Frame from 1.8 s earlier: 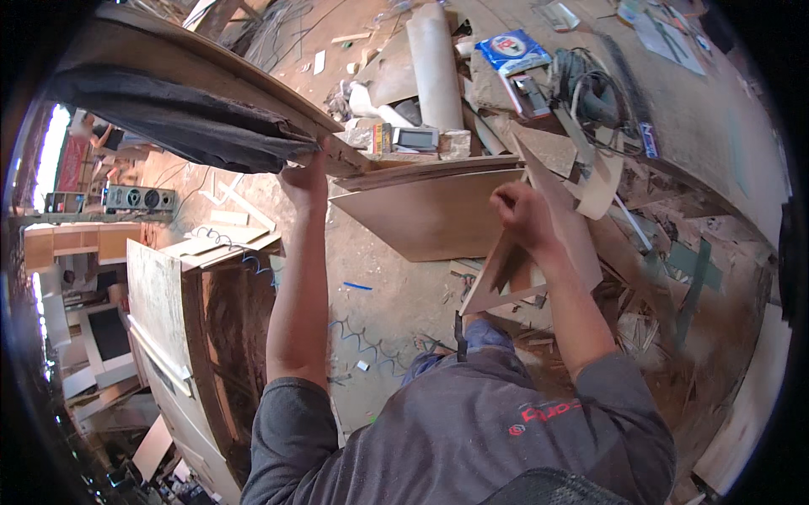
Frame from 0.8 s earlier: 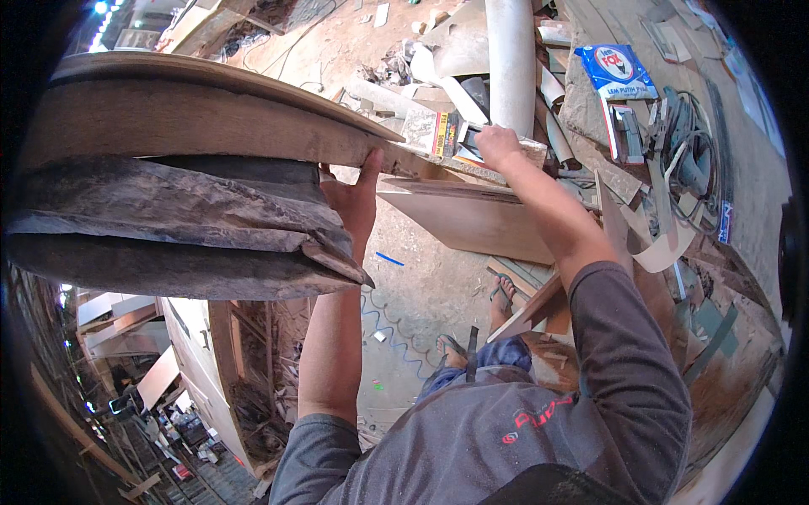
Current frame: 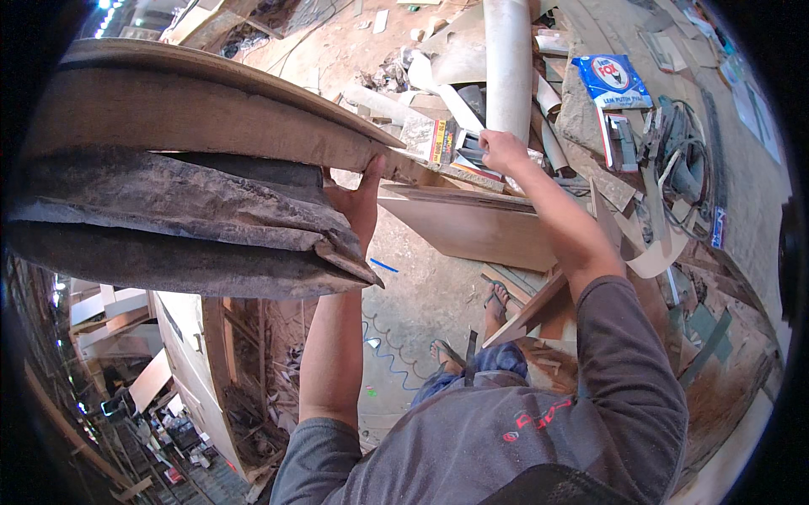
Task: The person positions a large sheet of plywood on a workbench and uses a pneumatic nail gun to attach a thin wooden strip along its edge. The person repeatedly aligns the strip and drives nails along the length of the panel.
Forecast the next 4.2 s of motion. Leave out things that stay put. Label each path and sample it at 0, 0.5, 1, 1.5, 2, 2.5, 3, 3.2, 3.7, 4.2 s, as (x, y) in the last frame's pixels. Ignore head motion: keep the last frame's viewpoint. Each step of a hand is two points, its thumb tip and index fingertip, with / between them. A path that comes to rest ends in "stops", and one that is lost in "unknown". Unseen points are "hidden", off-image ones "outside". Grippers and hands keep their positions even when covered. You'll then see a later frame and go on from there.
gray strip of brad nails: hidden hidden hidden (474, 146) (482, 157) (532, 412) (469, 458) (473, 462) (514, 485) hidden
left hand: (382, 161)/(324, 143) (379, 160)/(323, 142) (380, 162)/(324, 141) (381, 161)/(320, 144) (371, 154)/(321, 145) (434, 268)/(427, 267) (413, 340)/(411, 334) (441, 339)/(445, 333) (587, 433)/(589, 424) (616, 431)/(622, 418)
right hand: (491, 153)/(484, 147) (494, 159)/(489, 147) (487, 167)/(492, 153) (488, 151)/(487, 147) (491, 179)/(495, 174) (519, 415)/(526, 412) (462, 457)/(457, 456) (464, 462)/(461, 460) (510, 489)/(506, 486) (490, 466)/(488, 465)

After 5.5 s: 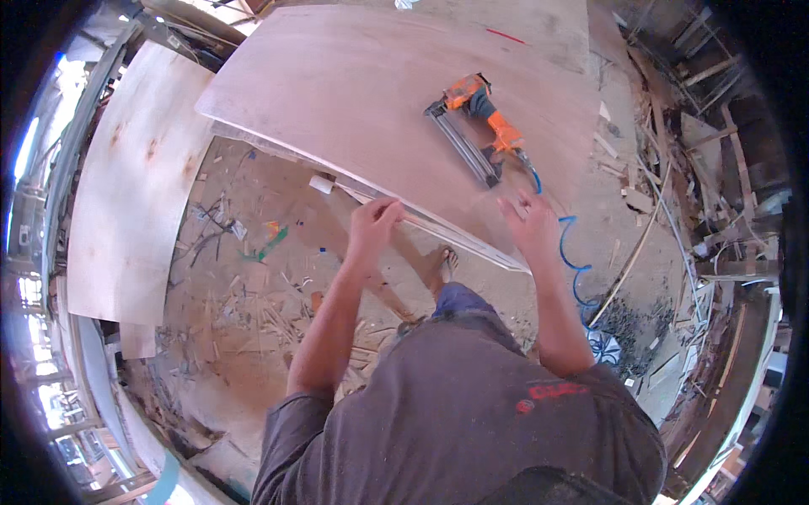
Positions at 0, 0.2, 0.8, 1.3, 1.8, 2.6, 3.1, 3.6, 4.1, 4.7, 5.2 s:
orange pneumatic nail gun: (475, 124) (472, 122) (473, 107) (473, 113) (469, 114) (466, 107) (466, 107) (466, 106) (468, 109) (474, 117) (473, 116)
gray strip of brad nails: hidden (506, 180) (513, 179) (521, 194) (541, 181) (447, 123) (447, 125) (445, 124) (449, 131) (440, 130) hidden
left hand: (396, 205)/(399, 206) (437, 167)/(441, 171) (461, 140)/(466, 151) (465, 139)/(467, 144) (475, 163)/(465, 144) (477, 167)/(465, 142) (477, 167)/(466, 143) (476, 167)/(465, 143) (466, 147)/(464, 143) (452, 140)/(455, 150) (451, 137)/(458, 147)
right hand: (506, 203)/(521, 199) (486, 178)/(509, 180) (485, 170)/(501, 177) (497, 191)/(509, 186) (535, 185)/(531, 182) (456, 128)/(457, 120) (457, 130)/(458, 122) (455, 137)/(452, 126) (473, 128)/(466, 110) (526, 252)/(513, 238) (512, 227)/(492, 185)

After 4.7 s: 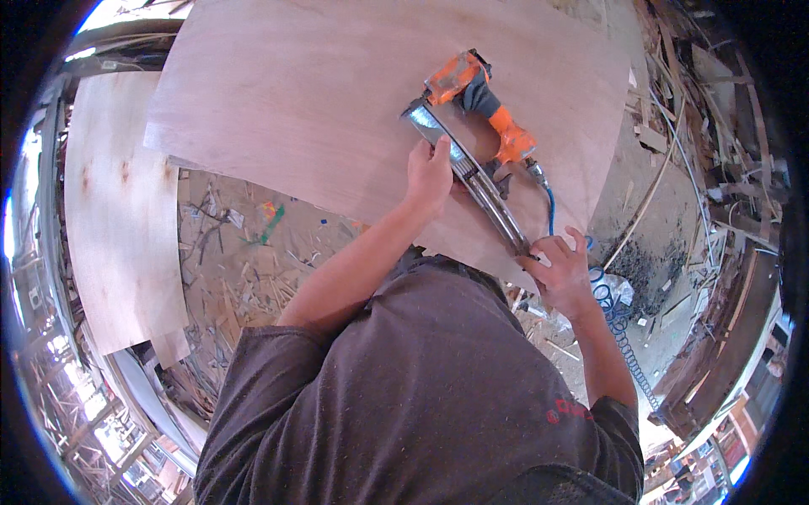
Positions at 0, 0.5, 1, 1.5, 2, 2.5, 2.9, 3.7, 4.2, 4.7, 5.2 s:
orange pneumatic nail gun: (473, 126) (471, 125) (484, 121) (490, 128) (494, 129) (590, 233) (595, 353) (581, 338) (587, 297) (574, 256) (575, 255)
left hand: (445, 138)/(450, 148) (443, 134)/(453, 143) (463, 122)/(467, 133) (452, 119)/(463, 134) (449, 119)/(464, 140) (553, 192)/(553, 211) (460, 243)/(464, 216) (492, 260)/(501, 251) (503, 275)/(522, 264) (529, 268)/(546, 258) (530, 268)/(535, 259)
right hand: (538, 270)/(524, 261) (523, 247)/(500, 207) (519, 223)/(481, 181) (507, 237)/(489, 181) (498, 231)/(496, 178) (587, 249)/(584, 237) (574, 347)/(587, 342) (561, 344)/(573, 339) (559, 309)/(568, 296) (540, 280)/(552, 266) (539, 279)/(551, 267)

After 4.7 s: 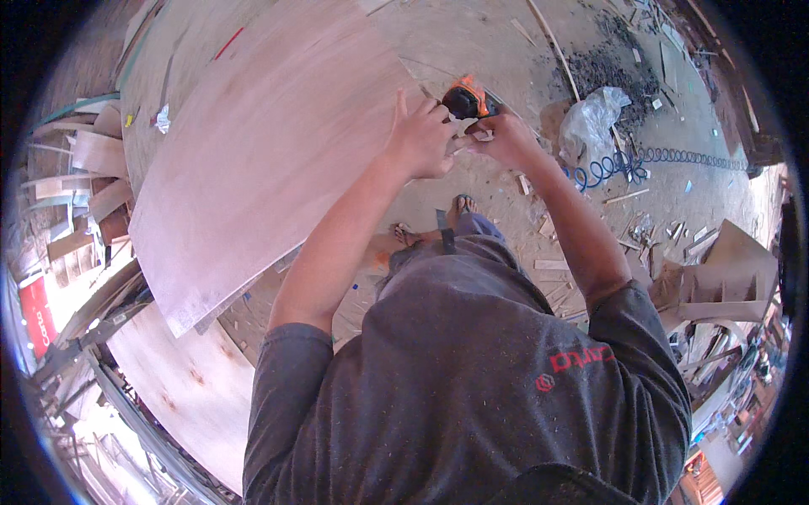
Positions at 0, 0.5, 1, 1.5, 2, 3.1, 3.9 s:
orange pneumatic nail gun: (470, 105) (470, 103) (471, 105) (477, 108) (558, 132) (508, 143) (480, 146)
thin wooden strip: (407, 183) (404, 185) (441, 158) (444, 158) (474, 141) hidden hidden
left hand: (445, 155)/(450, 133) (445, 154)/(444, 143) (449, 160)/(453, 134) (432, 173)/(440, 155) (433, 172)/(444, 154) (438, 168)/(446, 152) (377, 205)/(371, 186)
right hand: (472, 152)/(469, 132) (470, 152)/(468, 133) (470, 153)/(469, 135) (477, 153)/(477, 135) (547, 150)/(556, 118) (505, 172)/(508, 147) (474, 174)/(485, 149)

